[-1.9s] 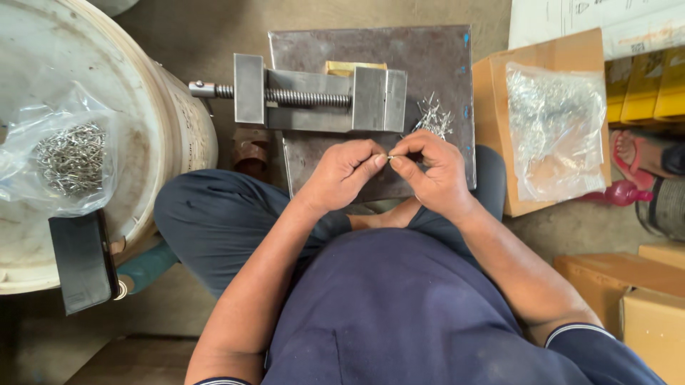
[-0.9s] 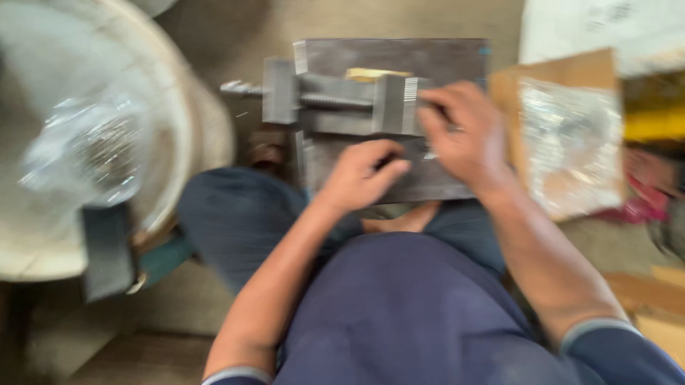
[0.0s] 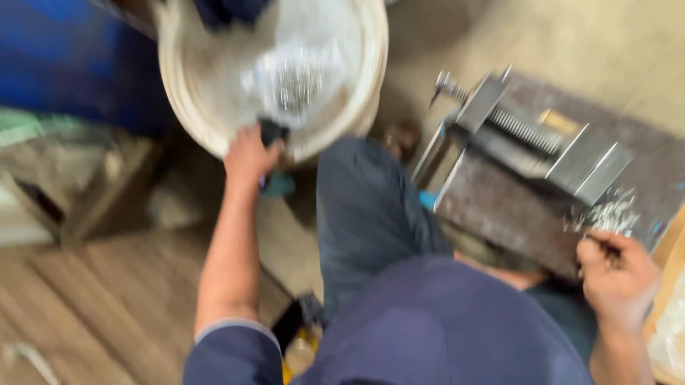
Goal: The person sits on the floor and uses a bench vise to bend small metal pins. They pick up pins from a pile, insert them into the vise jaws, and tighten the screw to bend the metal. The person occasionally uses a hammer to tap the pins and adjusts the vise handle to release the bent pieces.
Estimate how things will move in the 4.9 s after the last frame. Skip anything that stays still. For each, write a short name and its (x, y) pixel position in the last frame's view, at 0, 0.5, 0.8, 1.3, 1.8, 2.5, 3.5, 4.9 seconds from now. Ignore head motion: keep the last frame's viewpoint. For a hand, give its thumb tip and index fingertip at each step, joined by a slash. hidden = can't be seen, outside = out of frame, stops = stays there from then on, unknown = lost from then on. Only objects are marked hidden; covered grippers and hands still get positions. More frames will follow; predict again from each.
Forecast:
phone in black flip case: (268, 139) (265, 153) (256, 146) (264, 141) (264, 140) (290, 136) (273, 137) (279, 155)
left hand: (283, 143)/(259, 122) (266, 146)/(268, 126) (280, 154)/(267, 119) (273, 150)/(271, 115) (271, 147)/(271, 116) (293, 143)/(298, 114) (281, 175)/(264, 139) (586, 267)/(609, 242)
right hand: (587, 242)/(592, 240) (602, 237)/(604, 229) (595, 232)/(602, 225) (600, 235)/(605, 229) (597, 233)/(602, 228) (603, 248)/(613, 245) (600, 230)/(602, 230) (590, 258)/(579, 256)

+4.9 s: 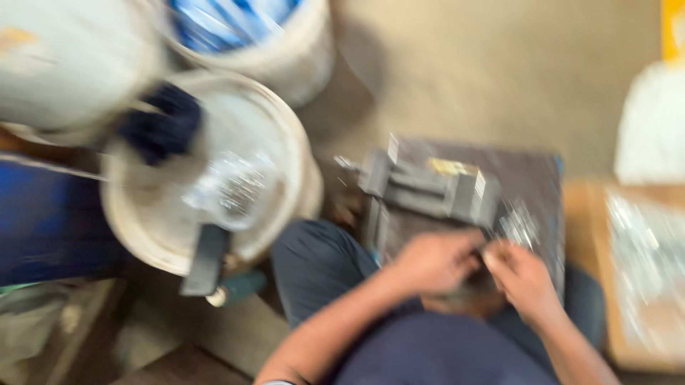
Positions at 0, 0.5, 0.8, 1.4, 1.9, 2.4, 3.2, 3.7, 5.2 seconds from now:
small silver metal pin: hidden hidden (476, 239) (473, 204) hidden hidden hidden hidden hidden
small silver metal pin: hidden hidden hidden hidden hidden (502, 252) (490, 258) (471, 256) (473, 201)
left hand: (476, 265)/(480, 239) (477, 256)/(473, 269) (458, 264)/(461, 251) (469, 259)/(468, 243) (468, 257)/(467, 240) (463, 256)/(463, 243) (471, 263)/(473, 244) (468, 261)/(462, 265) (468, 262)/(469, 247)
right hand: (487, 254)/(482, 255) (482, 253)/(478, 246) (487, 244)/(490, 244) (477, 204)/(482, 202) (500, 223)/(503, 217) (512, 257)/(511, 251) (495, 254)/(495, 257) (475, 261)/(475, 254) (478, 201)/(480, 200)

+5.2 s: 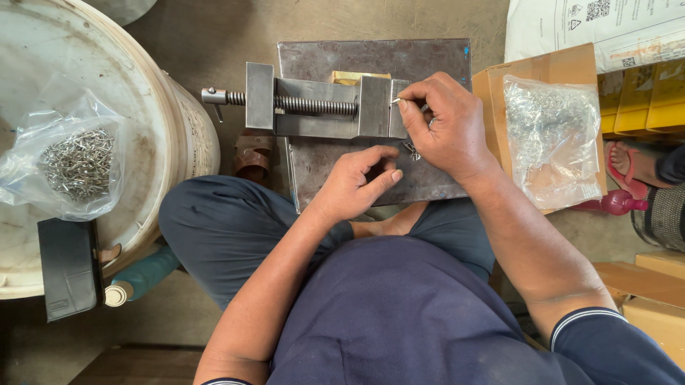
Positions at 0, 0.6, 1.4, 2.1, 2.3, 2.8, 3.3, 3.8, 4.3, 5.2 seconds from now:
small silver metal pin: hidden hidden (409, 167) (405, 165) (400, 166) (398, 165) (400, 108) (394, 104) stops
left hand: (398, 176)/(397, 157) (394, 170)/(394, 154) (394, 171)/(393, 156) (397, 177)/(398, 153) (398, 173)/(390, 174) (398, 173)/(395, 174) (397, 171)/(396, 147) stops
right hand: (402, 100)/(405, 98) (435, 143)/(436, 136) (414, 168)/(417, 164) (416, 162)/(414, 166) (411, 159)/(408, 163) (404, 167)/(405, 162) (406, 107)/(410, 102) (402, 101)/(406, 98) (404, 100)/(408, 97) (397, 106)/(397, 99)

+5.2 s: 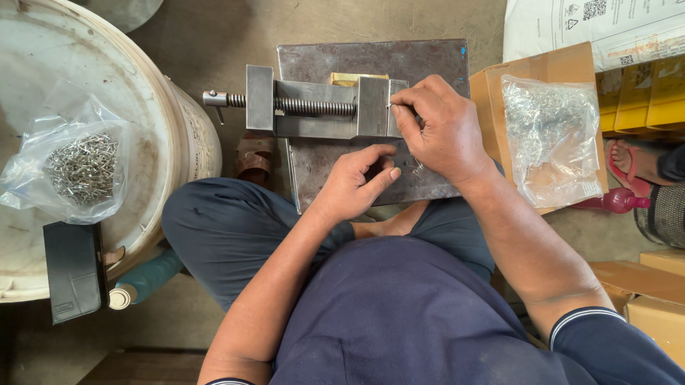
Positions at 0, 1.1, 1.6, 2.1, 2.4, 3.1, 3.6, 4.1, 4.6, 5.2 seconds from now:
small silver metal pin: hidden (415, 171) (415, 171) (412, 173) (417, 172) (397, 166) (401, 170) (395, 115) (388, 106) (389, 108)
left hand: (397, 175)/(395, 154) (393, 168)/(392, 151) (392, 168)/(391, 151) (390, 166)/(391, 151) (388, 166)/(389, 151) (402, 185)/(396, 169) (397, 177)/(396, 172) (395, 172)/(389, 152) stops
right hand: (395, 108)/(395, 100) (422, 177)/(424, 173) (421, 181)/(422, 177) (416, 185)/(418, 182) (421, 174)/(420, 166) (402, 160)/(404, 156) (408, 176)/(406, 165) (404, 115)/(410, 114) (394, 104)/(402, 104) (395, 106)/(400, 105)

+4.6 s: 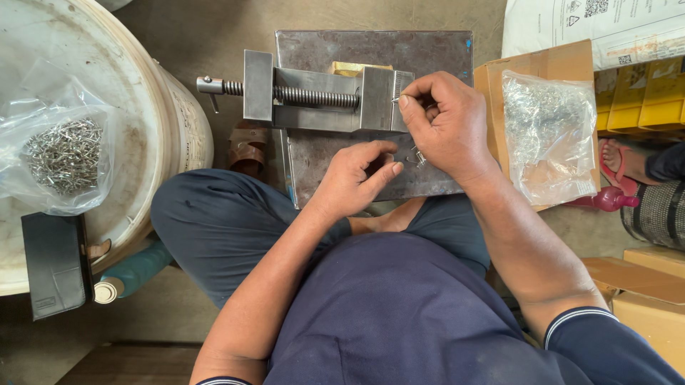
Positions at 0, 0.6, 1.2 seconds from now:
right hand: (403, 98)/(411, 98) (405, 101)/(410, 99) (428, 138)/(429, 132)

